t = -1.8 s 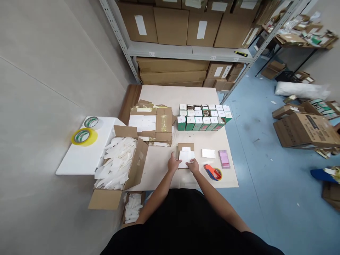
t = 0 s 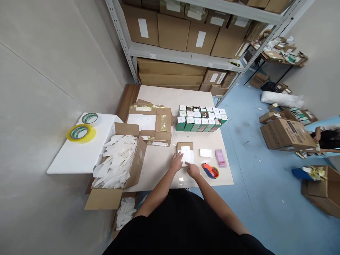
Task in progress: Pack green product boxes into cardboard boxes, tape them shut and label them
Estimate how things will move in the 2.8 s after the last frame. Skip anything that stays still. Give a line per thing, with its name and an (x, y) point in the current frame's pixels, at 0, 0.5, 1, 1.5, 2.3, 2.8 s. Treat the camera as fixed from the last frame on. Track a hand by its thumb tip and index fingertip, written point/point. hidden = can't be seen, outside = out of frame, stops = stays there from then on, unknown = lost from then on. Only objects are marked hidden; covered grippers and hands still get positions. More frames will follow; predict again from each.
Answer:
small cardboard box: (185, 154) (179, 155) (174, 155) (175, 154) outside outside
white label sheet: (187, 158) (177, 158) hidden hidden hidden hidden
left hand: (183, 162)/(184, 155) (175, 162)/(173, 154) (176, 165)/(169, 153) (180, 170)/(167, 158) outside outside
right hand: (189, 169)/(186, 163) (196, 162)/(196, 159) (180, 164)/(180, 159) (189, 164)/(187, 156) outside outside

